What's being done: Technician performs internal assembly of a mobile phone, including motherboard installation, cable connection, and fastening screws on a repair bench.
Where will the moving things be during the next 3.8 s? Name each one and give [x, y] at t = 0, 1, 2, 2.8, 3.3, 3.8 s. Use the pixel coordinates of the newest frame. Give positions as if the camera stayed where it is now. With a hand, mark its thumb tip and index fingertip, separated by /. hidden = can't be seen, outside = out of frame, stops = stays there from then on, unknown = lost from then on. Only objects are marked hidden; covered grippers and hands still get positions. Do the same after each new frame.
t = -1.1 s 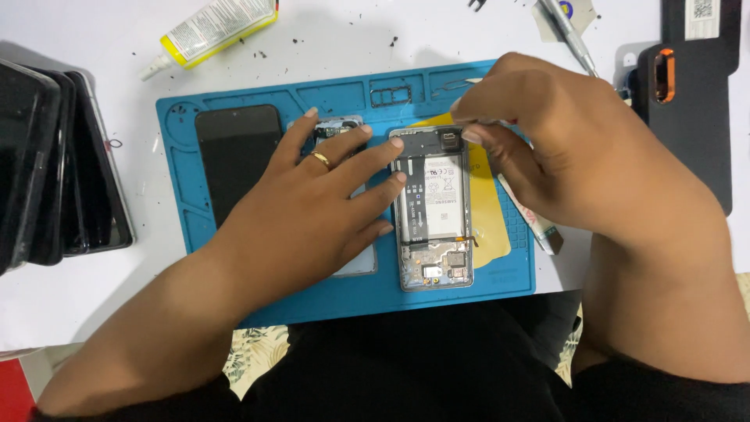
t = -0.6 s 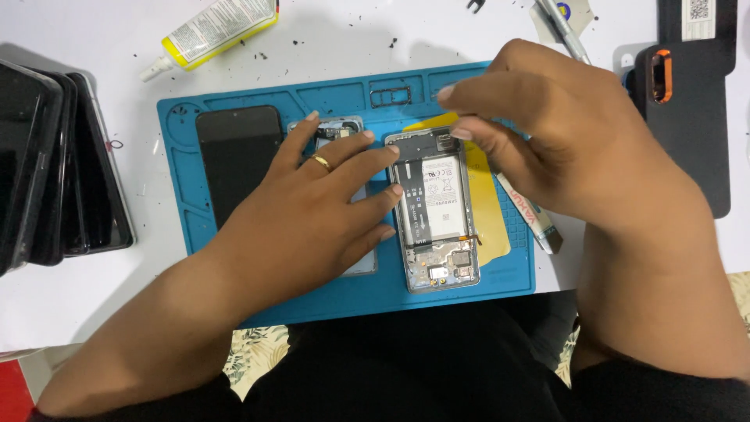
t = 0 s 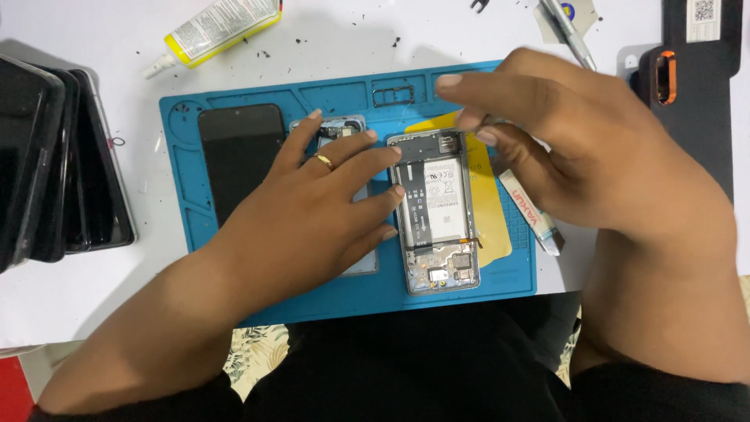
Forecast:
precision screwdriver with red cap: [491, 121] [492, 119] [490, 117] [499, 117] [500, 118] [516, 111]
right hand: [491, 124]/[456, 91] [486, 124]/[457, 87] [492, 129]/[456, 90] [510, 125]/[461, 90] [498, 127]/[464, 84] [502, 117]/[497, 51]

